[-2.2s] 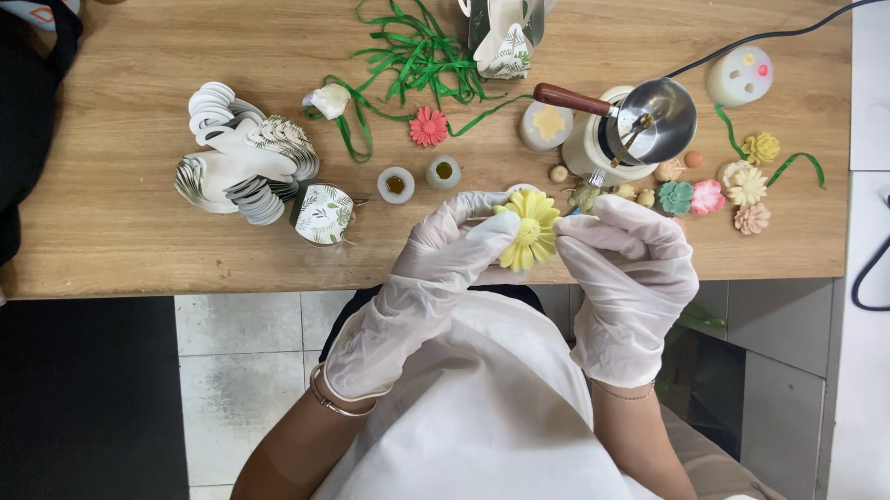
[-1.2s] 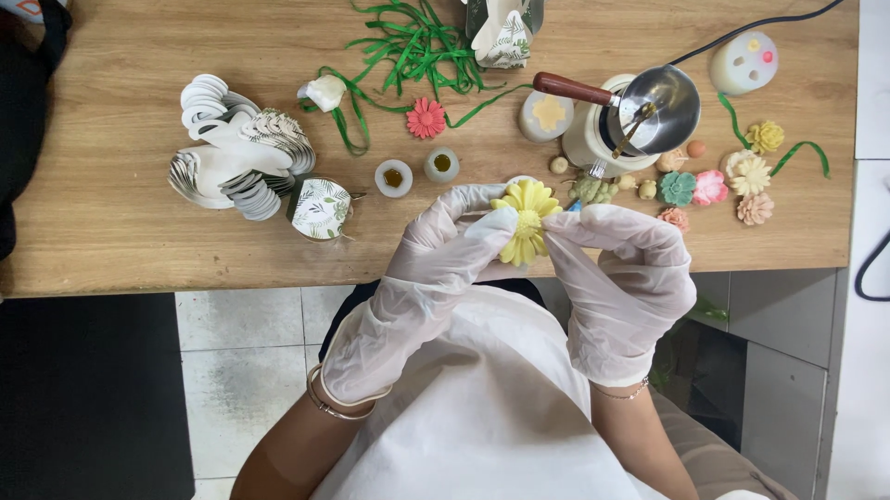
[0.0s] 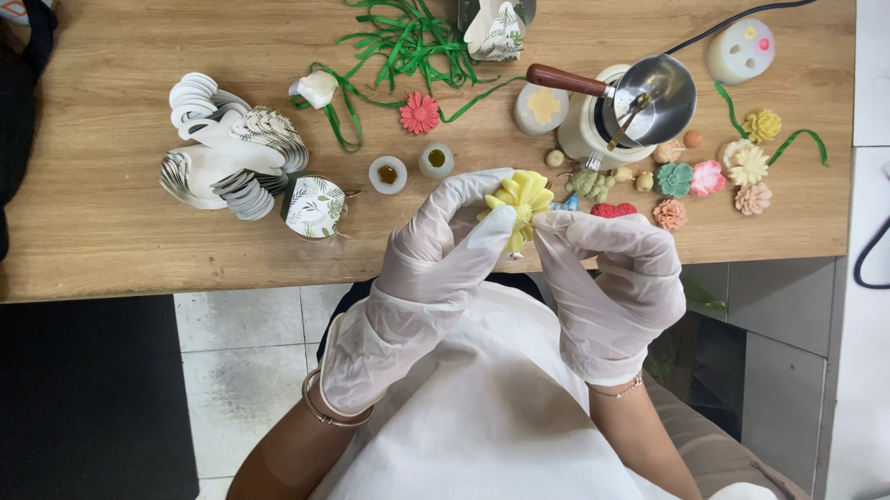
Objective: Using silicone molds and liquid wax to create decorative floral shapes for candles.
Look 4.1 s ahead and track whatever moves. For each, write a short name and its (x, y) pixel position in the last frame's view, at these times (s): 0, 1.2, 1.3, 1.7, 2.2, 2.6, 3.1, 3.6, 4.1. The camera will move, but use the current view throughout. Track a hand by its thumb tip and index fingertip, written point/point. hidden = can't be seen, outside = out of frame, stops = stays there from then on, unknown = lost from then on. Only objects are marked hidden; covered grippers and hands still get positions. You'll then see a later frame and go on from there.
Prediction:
right hand: (543, 233)/(580, 236) (527, 238)/(546, 220) (527, 236)/(543, 221) (525, 239)/(536, 223) (522, 240)/(534, 221) (523, 237)/(534, 224) (519, 238)/(532, 226) (528, 234)/(541, 227) (529, 237)/(544, 227)

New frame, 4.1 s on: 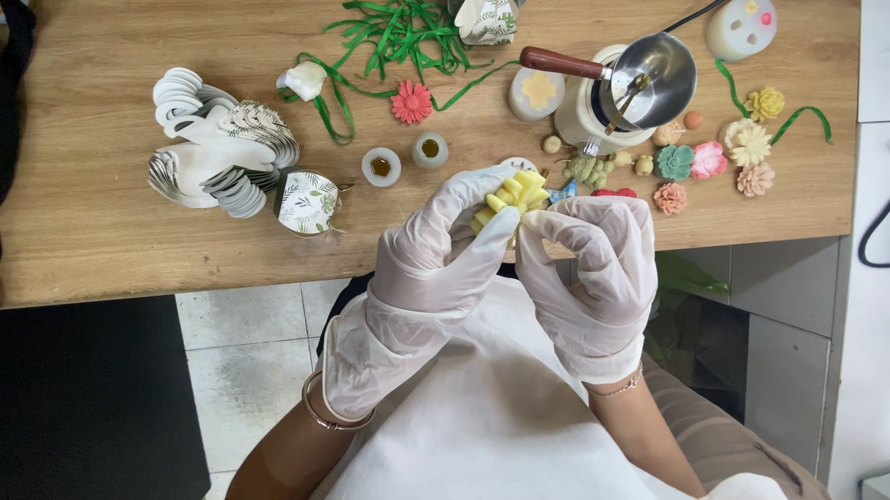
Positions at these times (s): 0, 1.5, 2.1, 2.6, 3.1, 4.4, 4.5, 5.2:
yellow wax daisy: (510, 203) (540, 259) (516, 200) (518, 205) stops
left hand: (509, 218)/(505, 172) (517, 301)/(539, 195) (486, 199)/(492, 187) (499, 218)/(497, 188) (503, 229)/(494, 196) (512, 239)/(499, 201) stops
right hand: (523, 229)/(538, 220) (559, 271)/(587, 262) (577, 219)/(585, 178) (528, 231)/(541, 214) (526, 234)/(540, 222) (525, 238)/(538, 230) stops

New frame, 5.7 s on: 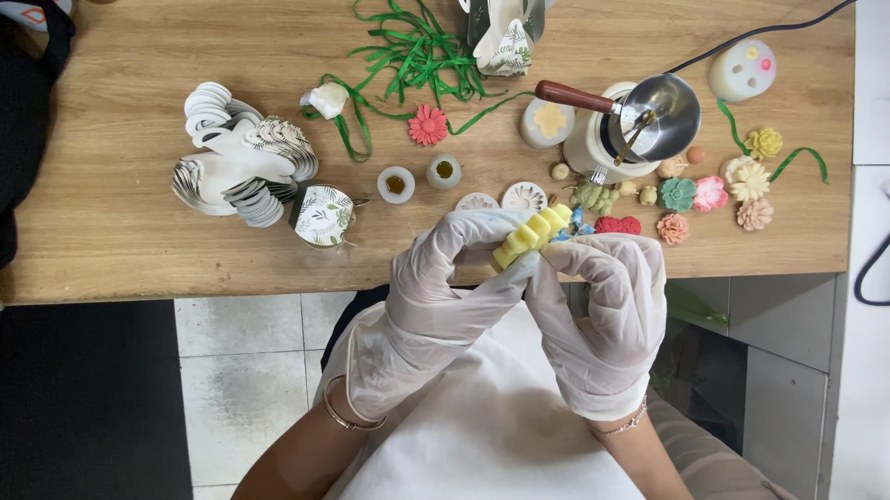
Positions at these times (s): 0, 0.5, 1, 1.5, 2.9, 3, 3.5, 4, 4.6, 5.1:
left hand: (531, 265)/(510, 227) (529, 262)/(508, 225) (504, 224)/(497, 183) (508, 239)/(503, 204) (492, 223)/(488, 204) (490, 225)/(487, 203) (505, 237)/(501, 213) (508, 231)/(504, 213) (506, 234)/(501, 209) (502, 228)/(496, 205)
right hand: (537, 259)/(556, 252) (538, 261)/(557, 254) (591, 259)/(601, 273) (551, 249)/(554, 220) (548, 233)/(548, 212) (547, 234)/(545, 215) (543, 244)/(545, 224) (549, 239)/(544, 222) (547, 236)/(547, 215) (540, 240)/(539, 207)

